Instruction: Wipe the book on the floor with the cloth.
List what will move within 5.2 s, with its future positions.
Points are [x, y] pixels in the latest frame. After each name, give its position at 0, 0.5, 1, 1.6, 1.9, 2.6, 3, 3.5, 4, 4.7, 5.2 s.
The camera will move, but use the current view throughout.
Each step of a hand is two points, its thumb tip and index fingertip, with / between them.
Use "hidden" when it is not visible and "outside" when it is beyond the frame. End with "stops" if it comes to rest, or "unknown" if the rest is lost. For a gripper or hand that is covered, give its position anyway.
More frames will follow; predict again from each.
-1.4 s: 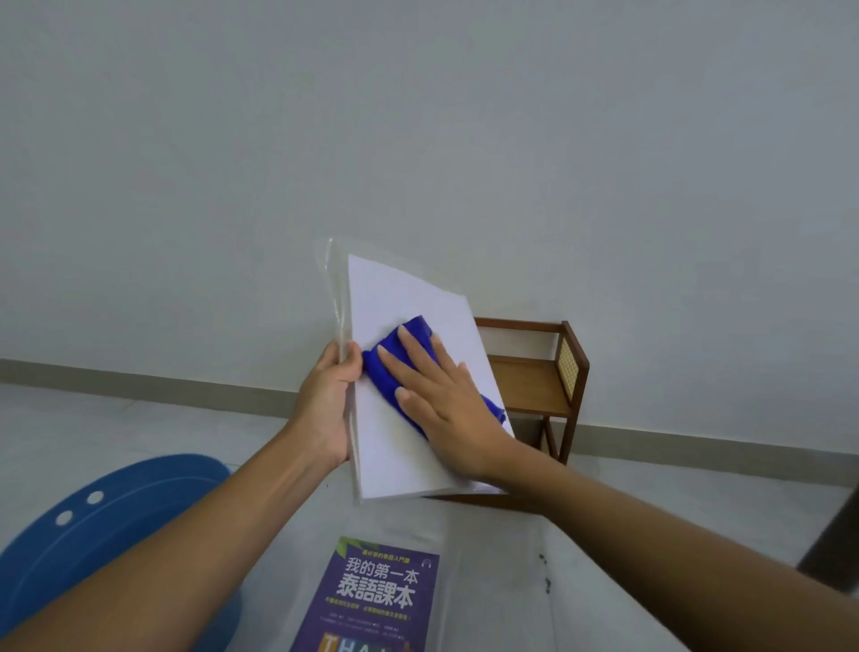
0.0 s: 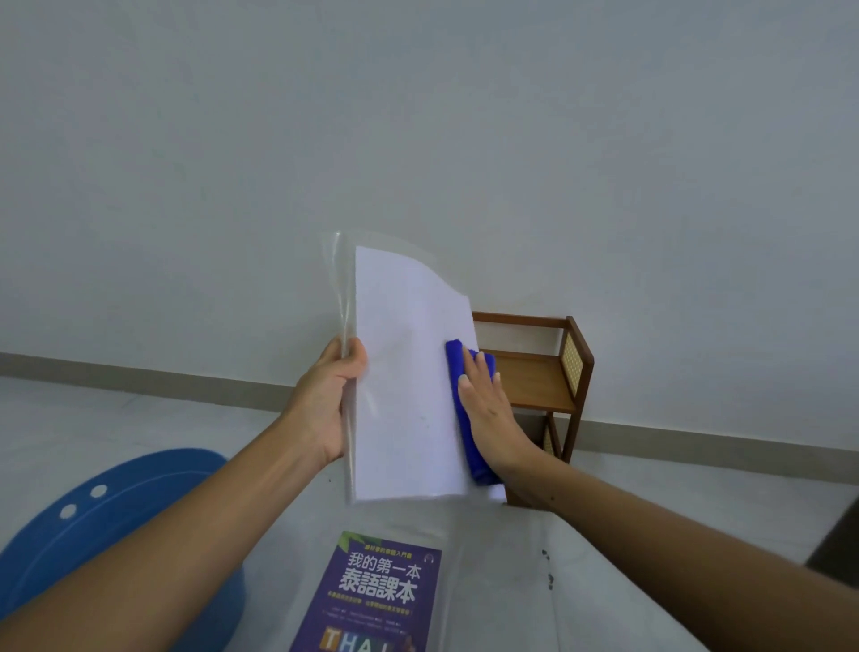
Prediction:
blue cloth: [467, 407] [461, 327] [518, 421] [504, 416] [503, 419] [611, 484] [628, 557] [613, 605] [618, 613] [484, 543] [385, 567]
white and orange book in plastic sleeve: [413, 380] [440, 433] [437, 424] [429, 451] [448, 475] [537, 526] [555, 614] outside outside outside outside
left hand: [369, 340]/[381, 329] [411, 358]/[425, 344] [418, 363]/[428, 352] [445, 428]/[440, 405] [479, 470]/[491, 442] [489, 503]/[468, 488] [494, 607]/[498, 610] [490, 650]/[489, 651] outside [428, 533]/[429, 523] [323, 613]/[323, 590]
right hand: [459, 376]/[467, 342] [458, 323]/[454, 283] [532, 382]/[518, 397] [509, 378]/[507, 396] [475, 338]/[500, 366] [567, 464]/[568, 424] [588, 539]/[600, 514] [582, 601]/[597, 573] [601, 592]/[621, 568] [483, 523]/[491, 506] [375, 580]/[379, 550]

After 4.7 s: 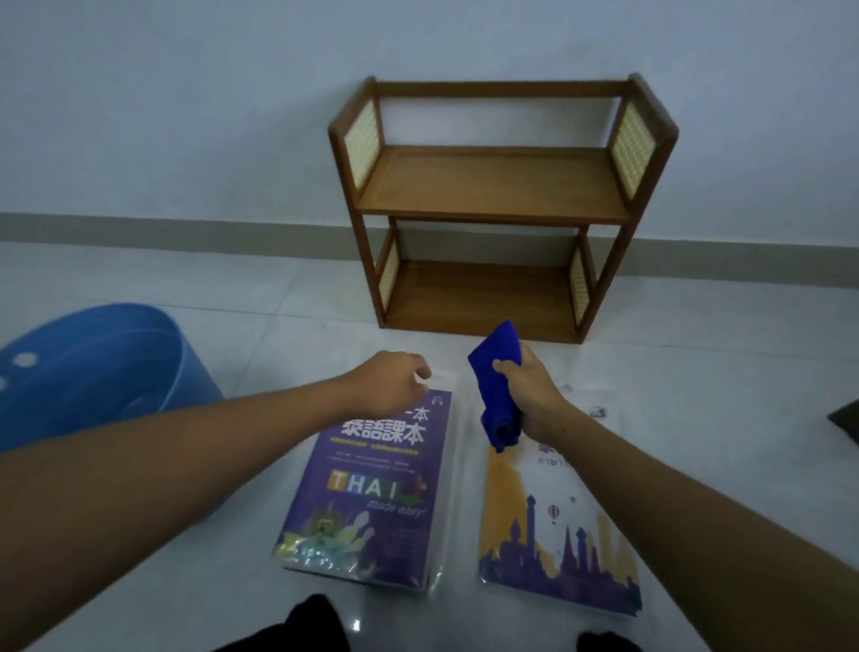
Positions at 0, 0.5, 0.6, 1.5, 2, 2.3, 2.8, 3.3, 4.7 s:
blue cloth: [497, 384] [383, 413] [375, 435] [391, 413] [373, 408] [360, 403] [412, 417] [382, 472] [338, 484]
left hand: [428, 381]/[429, 369] [319, 460]/[319, 437] [314, 479]/[312, 443] [324, 519]/[308, 439] [325, 521]/[309, 442] [326, 519]/[309, 443] [323, 519]/[306, 443] [323, 517]/[308, 443] [298, 556]/[302, 480]
right hand: [496, 364]/[505, 344] [373, 427]/[376, 395] [369, 449]/[370, 420] [359, 433]/[359, 400] [344, 418]/[341, 389] [346, 405]/[337, 379] [389, 424]/[389, 394] [386, 482]/[372, 454] [325, 500]/[313, 469]

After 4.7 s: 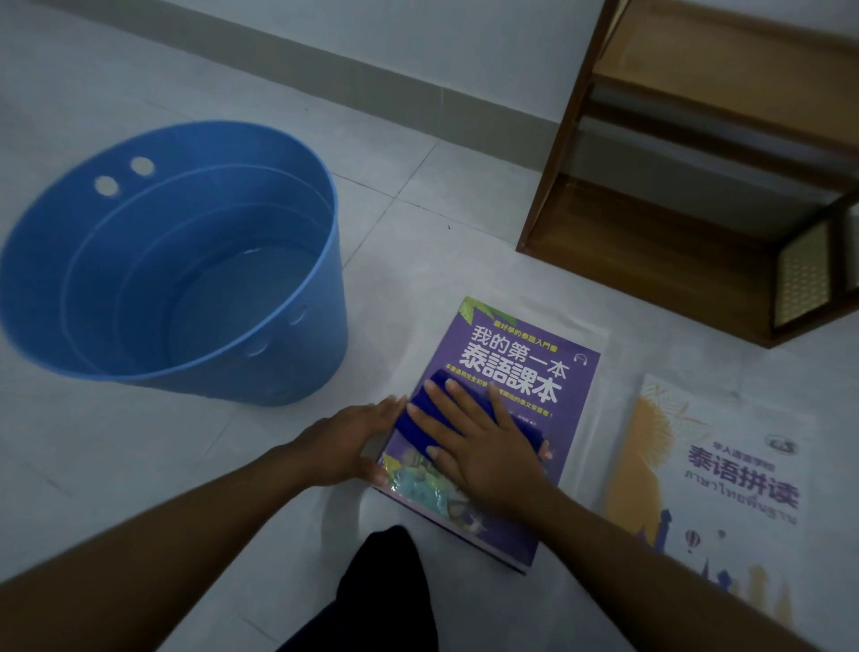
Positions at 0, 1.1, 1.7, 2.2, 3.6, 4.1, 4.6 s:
blue cloth: [451, 422] [562, 362] [605, 387] [822, 248] hidden hidden hidden
purple Thai textbook: [487, 430] [487, 429] [518, 423] [658, 323] outside outside outside
left hand: [392, 482]/[403, 399] [441, 455]/[408, 425] [471, 425]/[437, 389] [703, 312]/[715, 247] unknown
right hand: [435, 436]/[424, 394] [543, 365]/[540, 330] [622, 351]/[601, 363] outside unknown

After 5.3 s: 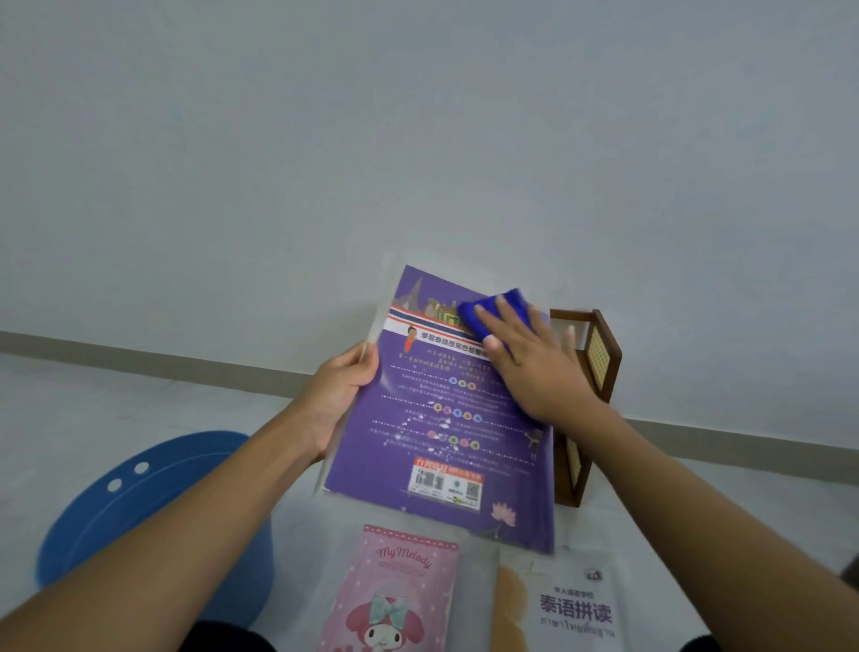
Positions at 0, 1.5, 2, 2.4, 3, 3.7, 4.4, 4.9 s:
blue cloth: [499, 320] [465, 364] [419, 388] [385, 436] [422, 412] [469, 330] [496, 306] [529, 425]
purple Thai textbook: [448, 406] [431, 380] [409, 371] [406, 372] [399, 360] [430, 395] [444, 448] [445, 436]
left hand: [386, 345]/[404, 358] [367, 330]/[385, 342] [342, 327]/[364, 334] [330, 331]/[351, 339] [329, 326]/[350, 332] [374, 336]/[395, 341] [410, 362]/[430, 356] [453, 383]/[451, 373]
right hand: [487, 337]/[480, 302] [439, 384]/[428, 343] [429, 413]/[397, 379] [392, 470]/[351, 438] [433, 441]/[398, 404] [474, 343]/[461, 310] [484, 311]/[481, 278] [539, 368]/[522, 390]

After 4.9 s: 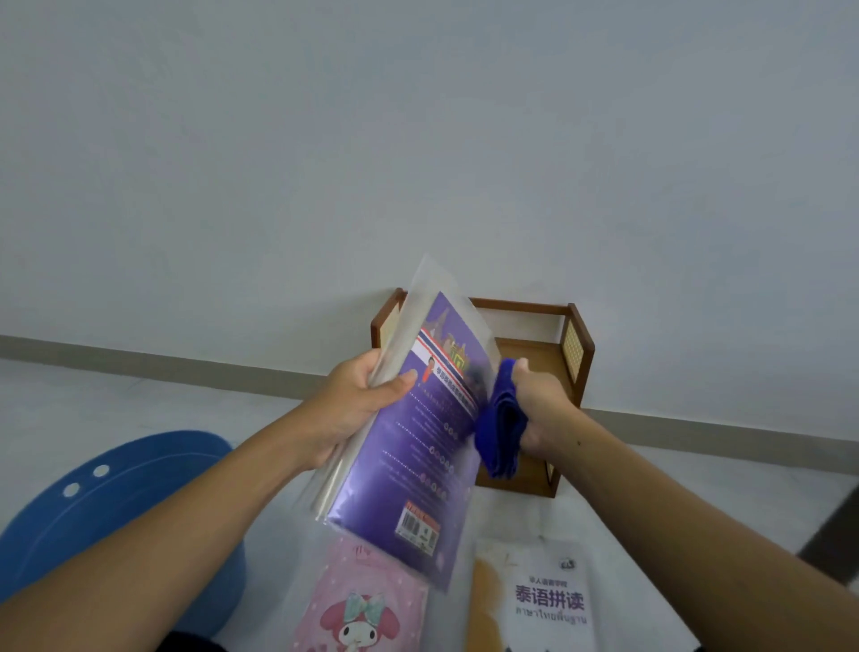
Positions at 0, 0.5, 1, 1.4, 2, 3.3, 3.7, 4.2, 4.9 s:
blue cloth: [501, 419] [503, 411] [585, 447] [616, 477] [626, 605] [498, 519] [419, 556] [374, 574] [360, 586]
purple Thai textbook: [413, 433] [449, 447] [522, 464] [533, 524] [549, 638] [535, 640] stops
left hand: [422, 379]/[421, 369] [499, 438]/[483, 398] [499, 434]/[486, 428] [473, 520]/[468, 529] [487, 619]/[475, 619] [419, 519]/[418, 517] [340, 542]/[343, 535] outside/[310, 585] outside/[312, 583]
right hand: [511, 363]/[494, 385] [467, 341]/[487, 364] [553, 403]/[562, 386] [574, 455]/[579, 440] [589, 569]/[601, 561] [498, 492]/[504, 482] [413, 527]/[409, 514] [362, 599]/[365, 559] [349, 600]/[332, 578]

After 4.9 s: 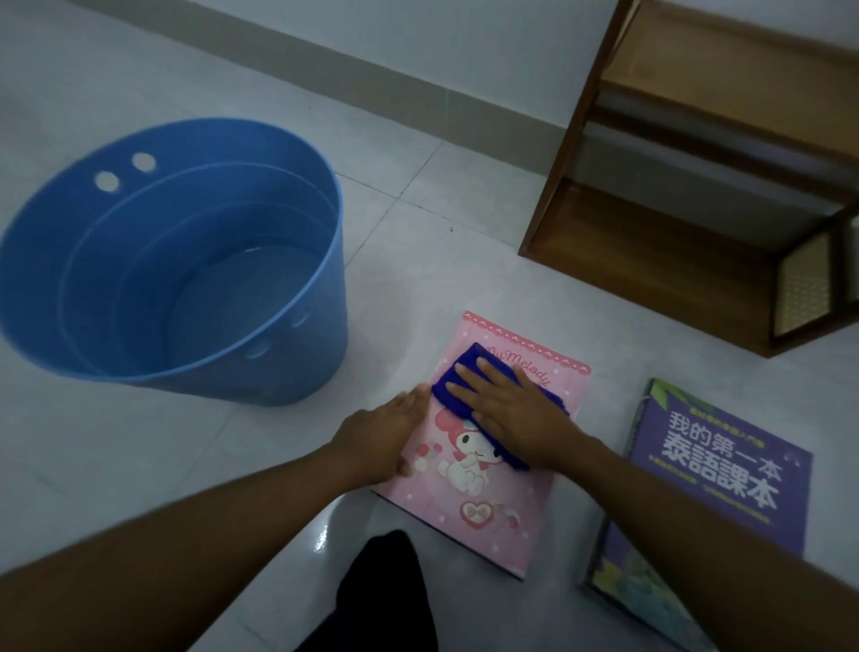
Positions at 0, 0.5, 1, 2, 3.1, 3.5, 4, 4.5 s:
blue cloth: [489, 397] [509, 376] [505, 444] [483, 475] [458, 424] [488, 358] [578, 352] [537, 399]
left hand: [412, 460]/[429, 375] [411, 458]/[428, 376] [412, 458]/[428, 377] [411, 465]/[428, 378] [392, 475]/[420, 384] [392, 473]/[433, 390] [402, 451]/[428, 380] [450, 447]/[421, 400]
right hand: [474, 409]/[453, 375] [503, 380]/[500, 340] [485, 486]/[481, 442] [472, 521]/[448, 482] [455, 445]/[427, 416] [475, 368]/[466, 326] [577, 385]/[588, 329] [534, 448]/[533, 374]

